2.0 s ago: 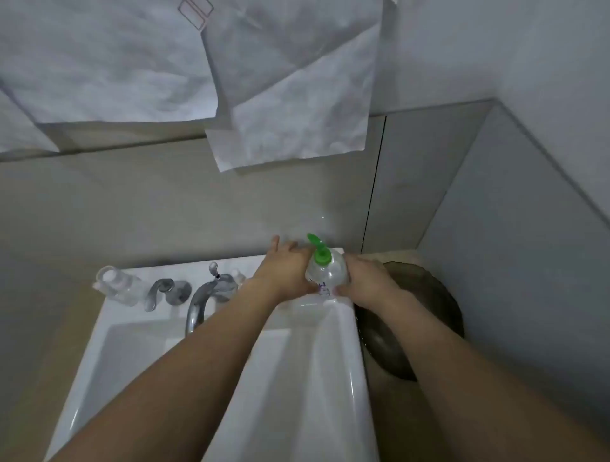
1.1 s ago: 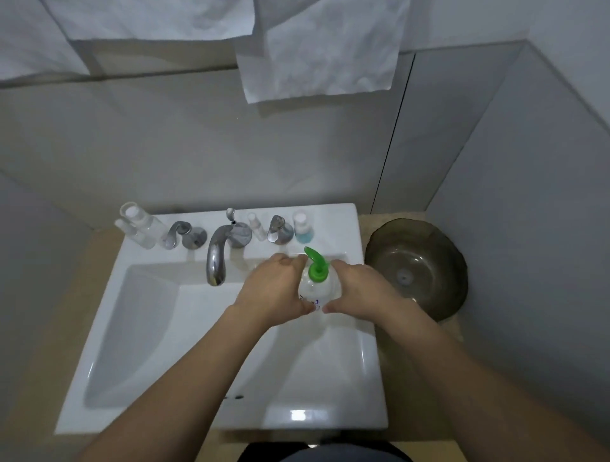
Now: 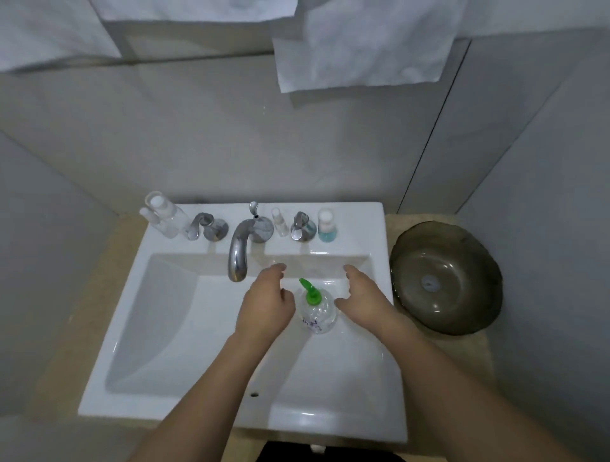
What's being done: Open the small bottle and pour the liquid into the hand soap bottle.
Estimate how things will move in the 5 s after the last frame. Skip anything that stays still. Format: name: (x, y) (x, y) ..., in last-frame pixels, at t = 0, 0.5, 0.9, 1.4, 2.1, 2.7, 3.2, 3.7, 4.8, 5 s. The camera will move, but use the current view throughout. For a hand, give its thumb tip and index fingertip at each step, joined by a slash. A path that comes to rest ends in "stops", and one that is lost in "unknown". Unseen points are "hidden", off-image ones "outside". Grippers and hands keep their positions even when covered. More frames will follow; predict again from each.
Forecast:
small blue-tinted bottle: (327, 232) (327, 232) (333, 233) (313, 272) (263, 327) (266, 294) (268, 287) (268, 285) (271, 290) (272, 292)
white spray cap of the small bottle: (326, 218) (326, 218) (331, 219) (302, 256) (239, 317) (250, 289) (251, 283) (250, 278) (254, 293) (250, 299)
left hand: (280, 288)/(281, 262) (325, 220)/(328, 196) (326, 217)/(327, 211) (301, 258)/(305, 237) (240, 320)/(242, 310) (250, 298)/(253, 291) (252, 290)/(252, 285) (253, 287)/(255, 276) (255, 298)/(252, 297) (257, 298)/(250, 305)
right hand: (337, 298)/(344, 265) (353, 256)/(362, 228) (352, 251)/(361, 226) (297, 294)/(312, 257) (252, 337)/(256, 321) (255, 315)/(259, 307) (251, 311)/(260, 306) (254, 306)/(261, 298) (264, 307)/(267, 299) (267, 307)/(267, 298)

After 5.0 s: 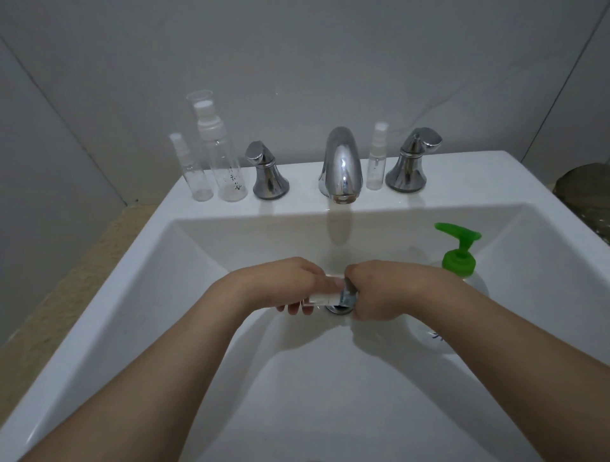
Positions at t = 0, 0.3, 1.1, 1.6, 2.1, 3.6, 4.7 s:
clear hand soap bottle with green pump: (455, 286) (455, 286) (455, 286) (455, 286) (455, 286) (414, 299) (423, 299)
small blue-tinted bottle: (349, 293) (348, 294) (421, 238) (608, 209) (597, 207) (477, 234) (470, 234)
white spray cap of the small bottle: (324, 294) (322, 297) (351, 294) (546, 127) hidden (465, 167) (465, 167)
left hand: (342, 285)/(326, 301) (335, 297)/(323, 304) (366, 305)/(343, 291) (551, 127)/(532, 120) (470, 172)/(468, 179) (445, 223)/(427, 259) (439, 218)/(438, 242)
right hand: (355, 305)/(350, 294) (355, 307)/(349, 293) (389, 261)/(393, 233) (569, 216)/(586, 194) (557, 214)/(572, 190) (476, 247)/(473, 223) (487, 203)/(470, 228)

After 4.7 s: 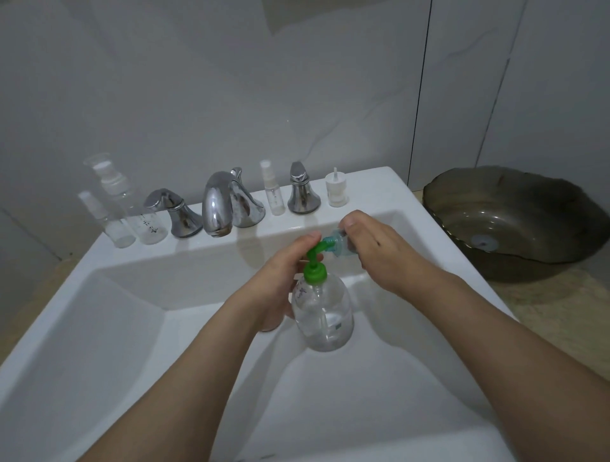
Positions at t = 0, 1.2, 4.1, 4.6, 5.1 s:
small blue-tinted bottle: (343, 244) (342, 252) (342, 247) (343, 257) (344, 249)
left hand: (319, 234)/(327, 253) (318, 256)/(327, 269) (306, 219)/(312, 261) (294, 245)/(305, 256) (303, 221)/(309, 267)
right hand: (348, 217)/(345, 239) (352, 234)/(339, 242) (352, 215)/(347, 238) (347, 251)/(334, 251) (344, 266)/(336, 249)

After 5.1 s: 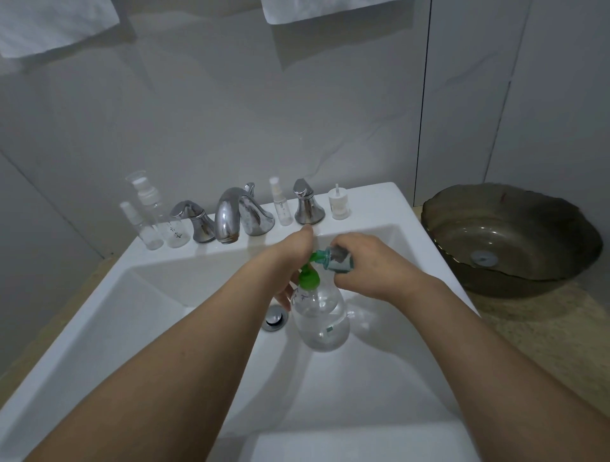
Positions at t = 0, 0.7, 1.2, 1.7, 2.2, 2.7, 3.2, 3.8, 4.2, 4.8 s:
left hand: (306, 232)/(311, 274) (309, 229)/(311, 269) (303, 258)/(313, 275) (312, 230)/(309, 273) (304, 260)/(314, 272) (315, 230)/(311, 271) (306, 259)/(312, 278) (304, 261)/(313, 275) (307, 257)/(313, 278) (301, 261)/(314, 267)
right hand: (338, 274)/(332, 259) (340, 275)/(336, 263) (340, 280)/(337, 269) (339, 270)/(336, 259) (339, 281)/(337, 270) (338, 274)/(334, 260) (339, 281)/(339, 270) stops

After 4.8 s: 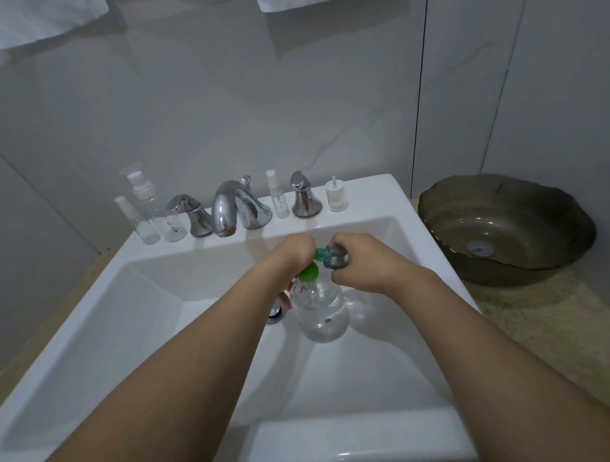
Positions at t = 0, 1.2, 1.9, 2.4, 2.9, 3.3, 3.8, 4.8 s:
right hand: (338, 272)/(334, 260) (334, 268)/(333, 256) (333, 271)/(333, 258) (331, 263)/(331, 249) (335, 268)/(333, 257) (332, 261)/(331, 249) (332, 268)/(333, 256) (329, 262)/(324, 243)

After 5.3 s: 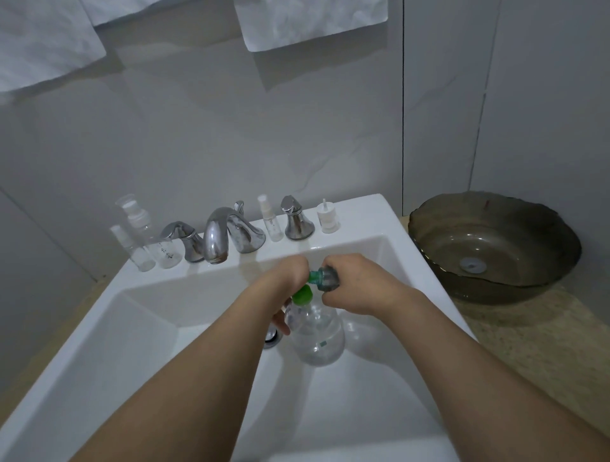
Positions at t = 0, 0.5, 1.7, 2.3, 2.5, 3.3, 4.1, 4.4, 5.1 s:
left hand: (299, 273)/(300, 295) (299, 273)/(301, 294) (299, 267)/(298, 292) (295, 270)/(300, 292) (300, 271)/(302, 294) (295, 269)/(305, 277) (297, 269)/(305, 288) (292, 271)/(306, 284) (301, 267)/(305, 290)
right hand: (327, 292)/(327, 282) (326, 295)/(324, 279) (328, 287)/(329, 276) (326, 285)/(325, 273) (325, 279)/(325, 267) (329, 292)/(331, 282) (325, 286)/(328, 276) (327, 292)/(330, 281) (325, 284)/(326, 272)

